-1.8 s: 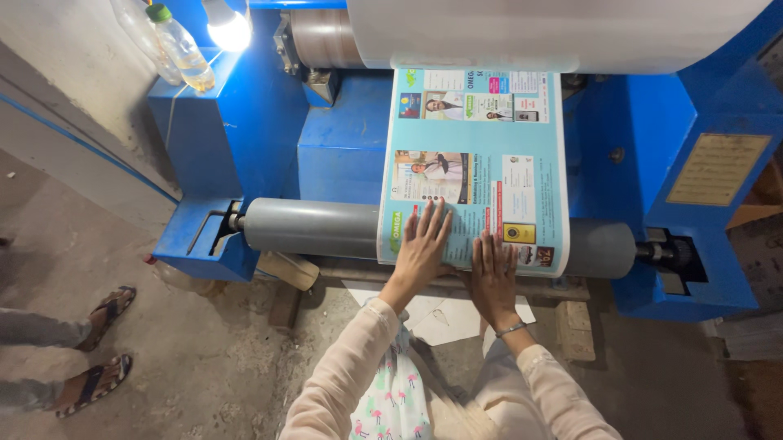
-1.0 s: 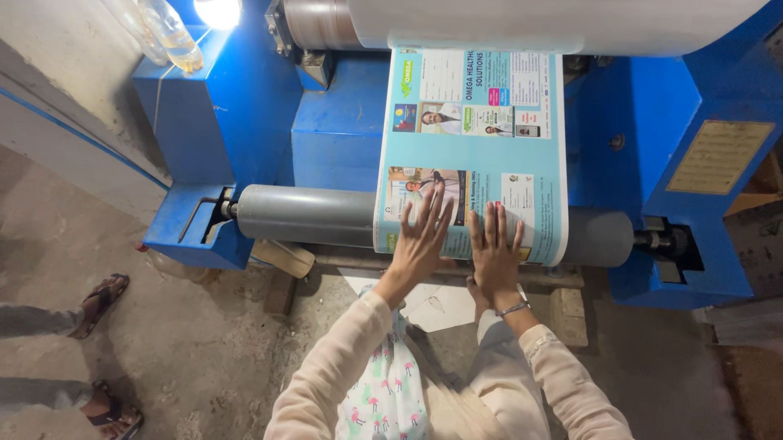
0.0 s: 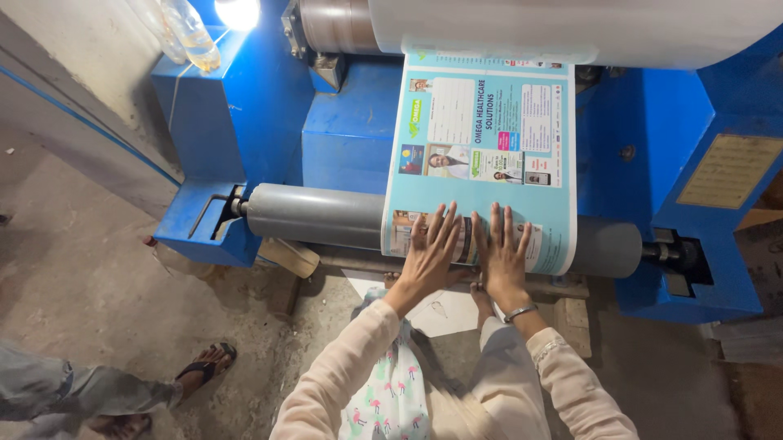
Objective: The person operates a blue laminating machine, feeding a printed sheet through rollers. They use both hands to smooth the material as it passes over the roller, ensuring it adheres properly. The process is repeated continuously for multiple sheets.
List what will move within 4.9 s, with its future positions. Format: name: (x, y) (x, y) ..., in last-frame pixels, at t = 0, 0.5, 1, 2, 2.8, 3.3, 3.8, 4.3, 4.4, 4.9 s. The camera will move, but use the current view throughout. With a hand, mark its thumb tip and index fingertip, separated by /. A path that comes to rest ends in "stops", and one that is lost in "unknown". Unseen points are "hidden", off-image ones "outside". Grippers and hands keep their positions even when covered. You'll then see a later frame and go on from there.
left hand: (471, 275)/(455, 218) (465, 210)/(459, 181) (412, 183)/(382, 157) (471, 214)/(449, 169) (428, 192)/(397, 160) (476, 227)/(453, 186) (459, 211)/(428, 174) (406, 184)/(373, 162) (400, 184)/(364, 159) (432, 192)/(402, 163)
right hand: (485, 262)/(476, 212) (466, 219)/(480, 187) (538, 201)/(581, 176) (476, 213)/(495, 173) (515, 205)/(541, 172) (459, 228)/(475, 192) (512, 217)/(545, 185) (536, 208)/(565, 180) (548, 203)/(585, 177) (521, 207)/(547, 176)

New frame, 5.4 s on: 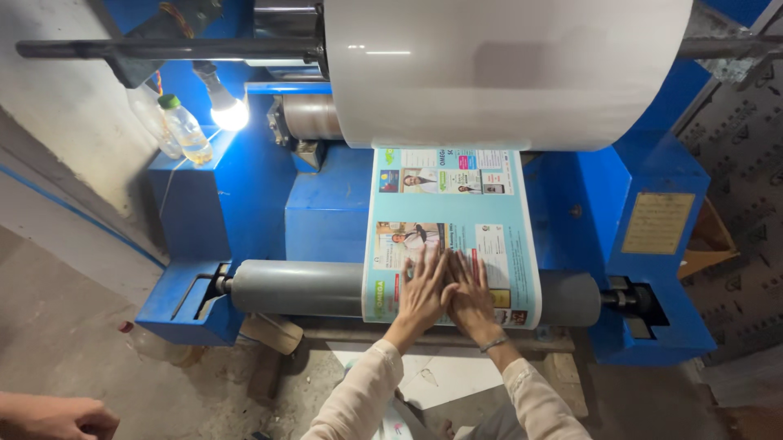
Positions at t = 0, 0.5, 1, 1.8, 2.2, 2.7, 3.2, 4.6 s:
left hand: (457, 282)/(444, 246) (404, 278)/(379, 252) (416, 257)/(396, 232) (408, 258)/(386, 237) (448, 290)/(439, 260) (389, 241)/(364, 225) (439, 272)/(422, 246) (449, 300)/(436, 269)
right hand: (439, 287)/(445, 253) (518, 287)/(543, 260) (476, 267)/(483, 241) (494, 268)/(516, 244) (461, 290)/(474, 260) (499, 260)/(522, 237) (444, 280)/(458, 247) (441, 299)/(443, 266)

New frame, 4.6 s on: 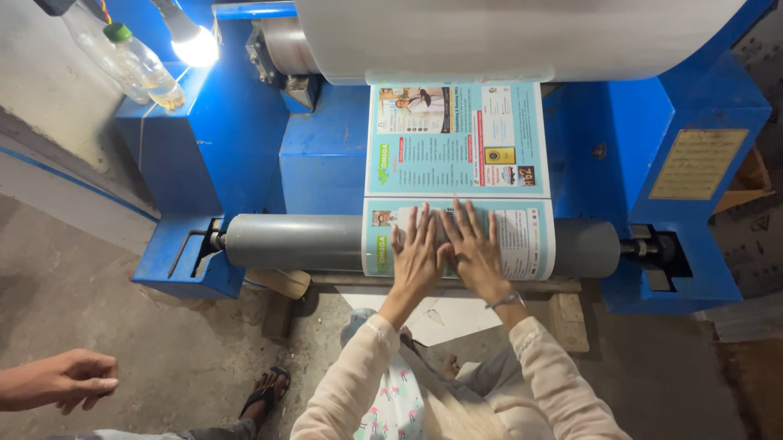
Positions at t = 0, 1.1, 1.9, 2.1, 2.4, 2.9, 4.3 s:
left hand: (448, 244)/(432, 212) (407, 200)/(384, 175) (399, 237)/(371, 209) (430, 230)/(404, 198) (432, 223)/(406, 193) (432, 241)/(405, 212) (446, 237)/(429, 204)
right hand: (439, 244)/(441, 209) (485, 205)/(505, 175) (433, 235)/(454, 200) (433, 246)/(455, 212) (438, 268)/(452, 233) (448, 211)/(472, 178) (444, 243)/(455, 206)

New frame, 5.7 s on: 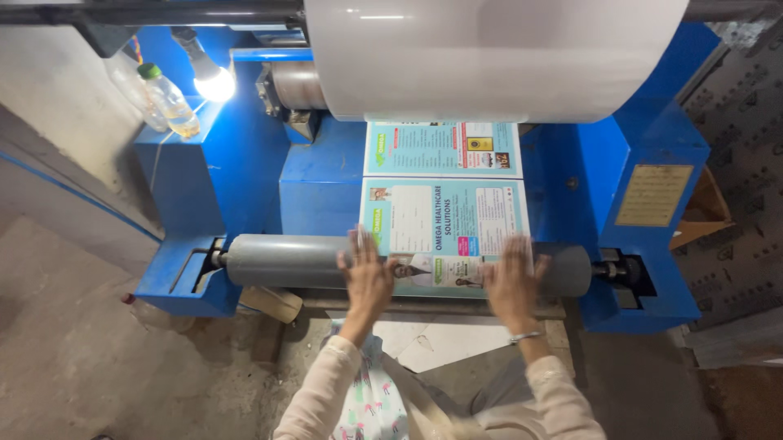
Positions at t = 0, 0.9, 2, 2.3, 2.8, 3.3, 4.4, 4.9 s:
light-blue printed laminated sheet strip: (444, 208) (442, 226) (456, 213) (452, 205) (447, 206) stops
left hand: (392, 254)/(367, 228) (403, 284)/(383, 260) (412, 239)/(389, 215) (389, 255)/(362, 233) (394, 246)/(374, 223) (435, 259)/(427, 231) (370, 243)/(341, 223) (405, 231)/(380, 209)
right hand: (484, 263)/(510, 234) (448, 287)/(464, 254) (473, 241)/(500, 217) (517, 255)/(555, 236) (485, 251)/(509, 226) (437, 256)/(454, 226) (499, 255)/(533, 231) (466, 238)/(495, 211)

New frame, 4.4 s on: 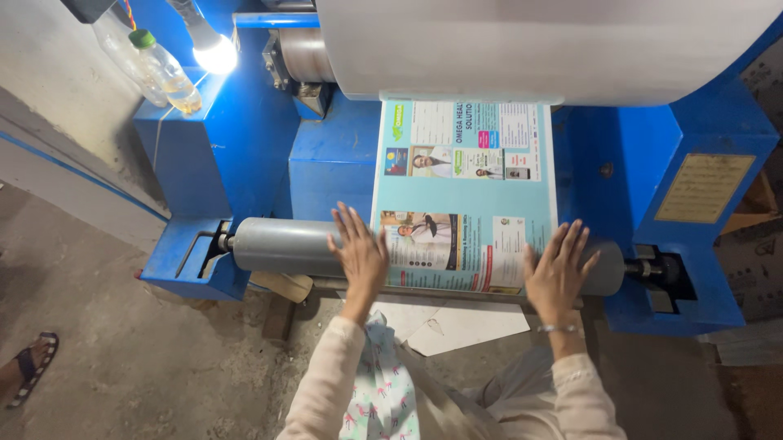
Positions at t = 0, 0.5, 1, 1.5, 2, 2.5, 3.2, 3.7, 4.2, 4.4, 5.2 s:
left hand: (385, 228)/(353, 207) (422, 216)/(395, 192) (454, 256)/(437, 227) (397, 243)/(362, 219) (415, 219)/(390, 195) (462, 273)/(449, 237) (462, 287)/(452, 249) (399, 231)/(375, 203) (443, 233)/(436, 204) (391, 220)/(370, 196) (392, 222)/(366, 198)
right hand: (524, 245)/(562, 220) (488, 225)/(521, 196) (455, 252)/(476, 218) (515, 257)/(556, 231) (487, 228)/(518, 200) (450, 271)/(462, 234) (455, 286)/(469, 244) (526, 243)/(554, 214) (473, 236)/(478, 207) (527, 234)/(553, 208) (523, 235)/(558, 211)

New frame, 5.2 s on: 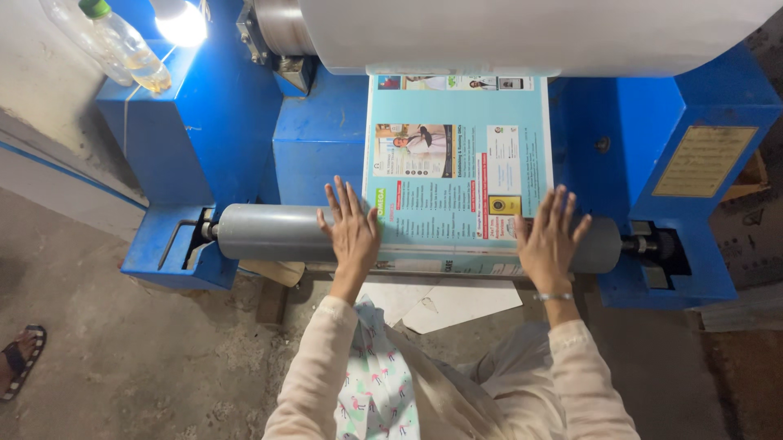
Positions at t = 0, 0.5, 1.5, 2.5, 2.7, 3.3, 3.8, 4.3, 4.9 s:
left hand: (377, 205)/(349, 181) (414, 207)/(393, 181) (382, 227)/(355, 201) (444, 250)/(433, 217) (415, 206)/(394, 179) (448, 229)/(439, 196) (428, 233)/(406, 202) (361, 186)/(322, 173) (444, 220)/(421, 181)
right hand: (514, 213)/(549, 186) (472, 212)/(487, 180) (509, 233)/(542, 201) (439, 254)/(442, 221) (464, 216)/(472, 185) (443, 228)/(450, 195) (466, 237)/(490, 203) (515, 188)/(555, 165) (439, 272)/(430, 251)

